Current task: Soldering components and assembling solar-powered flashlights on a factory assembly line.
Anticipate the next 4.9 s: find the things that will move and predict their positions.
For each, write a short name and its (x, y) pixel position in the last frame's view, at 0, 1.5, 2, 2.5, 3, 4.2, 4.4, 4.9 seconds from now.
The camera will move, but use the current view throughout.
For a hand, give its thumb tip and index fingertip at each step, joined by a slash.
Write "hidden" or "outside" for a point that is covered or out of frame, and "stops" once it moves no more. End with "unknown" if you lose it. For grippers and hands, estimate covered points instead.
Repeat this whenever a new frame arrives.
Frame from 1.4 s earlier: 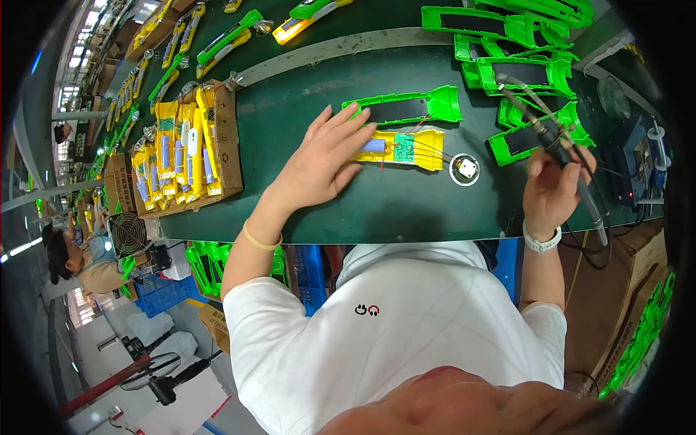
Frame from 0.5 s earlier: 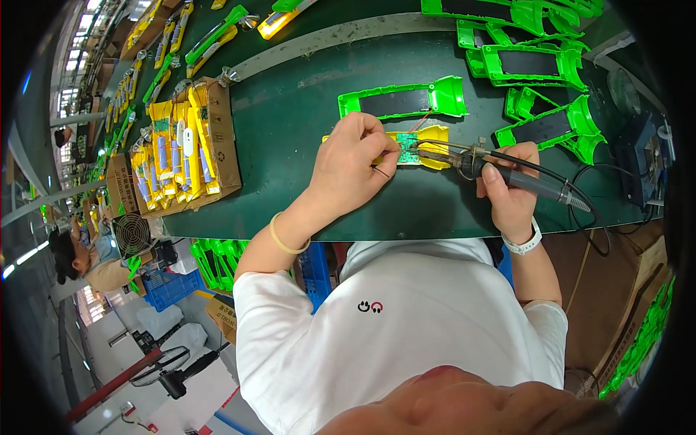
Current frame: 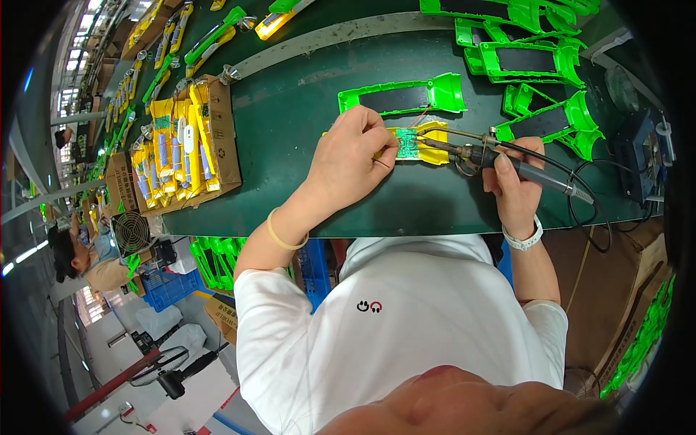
soldering iron with solder feeder: (498, 161) (492, 164) (521, 159) (540, 158) (547, 160) (510, 156) (509, 155) (515, 126)
green solar panel cover: (400, 98) (400, 98) (400, 98) (400, 98) (400, 98) (415, 117) stops
left hand: (388, 149)/(388, 145) (383, 162)/(393, 155) (395, 150)/(399, 139) (431, 133)/(418, 117) (433, 124)/(425, 116) (411, 131)/(417, 126) stops
right hand: (497, 160)/(512, 149) (485, 162)/(502, 153) (528, 155)/(533, 151) (554, 158)/(550, 155) (563, 160)/(557, 154) (495, 155)/(511, 146) (495, 154)/(512, 146) (501, 122)/(514, 110)

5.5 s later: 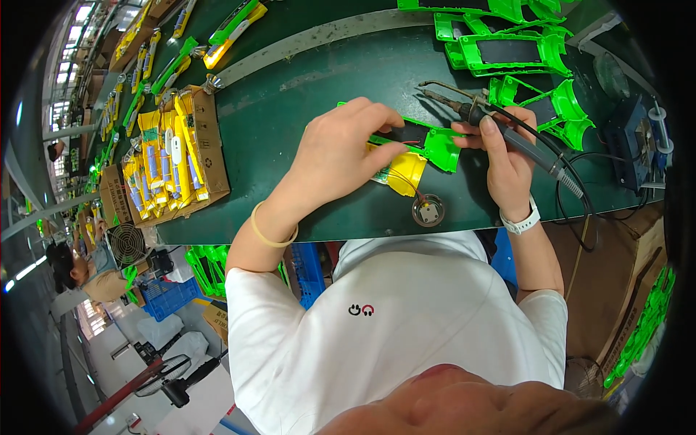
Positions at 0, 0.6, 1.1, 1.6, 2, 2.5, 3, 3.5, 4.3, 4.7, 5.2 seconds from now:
soldering iron with solder feeder: (497, 126) (508, 166) (517, 167) (499, 132) (497, 132) (500, 137) (449, 143) (445, 133) (550, 144) (564, 193) (530, 175)
yellow flashlight body with circuit board: (383, 164) (372, 160) (372, 158) (371, 158) (371, 159) (371, 163) (364, 161) (364, 161) (364, 161) (364, 161) (369, 188)
green solar panel cover: (402, 133) (404, 129) (404, 129) (404, 131) (403, 131) (395, 130) (375, 125) (378, 126) (403, 132) (395, 133) (385, 167)
green solar panel cover: (536, 112) (536, 112) (536, 112) (536, 112) (536, 112) (536, 112) (536, 112) (536, 112) (495, 127) (500, 131) (447, 115)
left hand: (398, 145)/(399, 130) (397, 146)/(401, 141) (399, 145)/(402, 140) (400, 146)/(402, 139) (399, 145)/(401, 138) (353, 143)/(354, 134) (348, 126)/(349, 123) (348, 124)/(349, 122) (348, 124)/(349, 121) (357, 111)/(361, 98) (353, 189)/(349, 156)
right hand: (486, 123)/(496, 112) (497, 162)/(512, 152) (512, 164)/(525, 153) (488, 129)/(499, 117) (488, 130)/(498, 119) (490, 137)/(504, 127) (434, 141)/(451, 130) (432, 133)/(448, 124) (568, 194)/(566, 142) (567, 225)/(581, 189) (531, 198)/(534, 164)

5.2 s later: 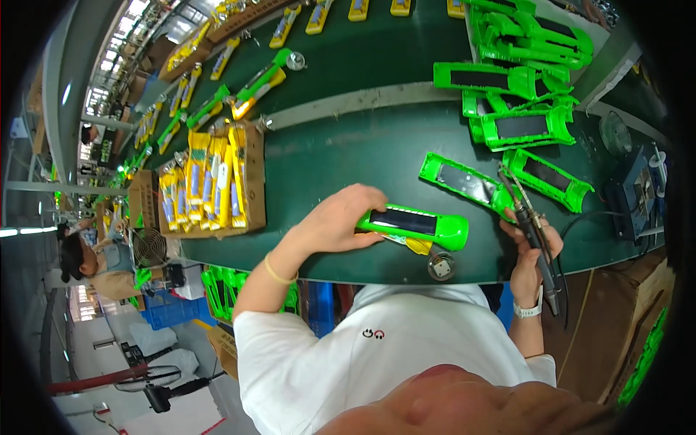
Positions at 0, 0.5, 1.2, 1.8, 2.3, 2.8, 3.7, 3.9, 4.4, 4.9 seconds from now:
soldering iron with solder feeder: (533, 237) (532, 235) (532, 225) (517, 224) (515, 220) (526, 217) (515, 172) (545, 203) (529, 226) (511, 228)
yellow flashlight body with circuit board: (396, 239) (334, 53) (315, 59) stops
green solar panel cover: (411, 223) (346, 32) (306, 50) stops
green solar panel cover: (468, 183) (468, 179) (461, 188) (448, 194) (447, 192) (454, 192) (426, 154) stops
yellow flashlight body with circuit board: (319, 15) (319, 15) outside (432, 226) (434, 226) (436, 226) (425, 188) stops
left hand: (380, 239)/(382, 209) (339, 50)/(322, 40) (315, 19)/(297, 8) (403, 234)/(409, 204) (408, 234)/(412, 202) (413, 234)/(417, 204) (399, 209)/(409, 181) (361, 193)/(309, 139) (420, 207)/(426, 199) (422, 199)/(422, 193)
right hand: (532, 256)/(538, 227) (534, 254)/(537, 228) (531, 235)/(533, 217) (508, 226)/(509, 207) (507, 223)/(508, 207) (521, 220)/(522, 203) (514, 182)/(513, 161) (548, 206)/(551, 190) (519, 215)/(528, 211) (494, 222)/(508, 216)

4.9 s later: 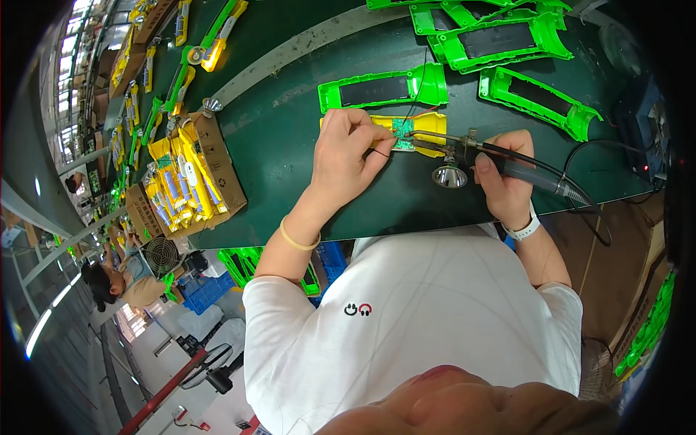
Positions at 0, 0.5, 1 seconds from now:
soldering iron with solder feeder: (498, 164) (500, 158) (509, 155)
right hand: (475, 159)/(493, 149) (485, 154)/(501, 145) (497, 150)/(508, 142)

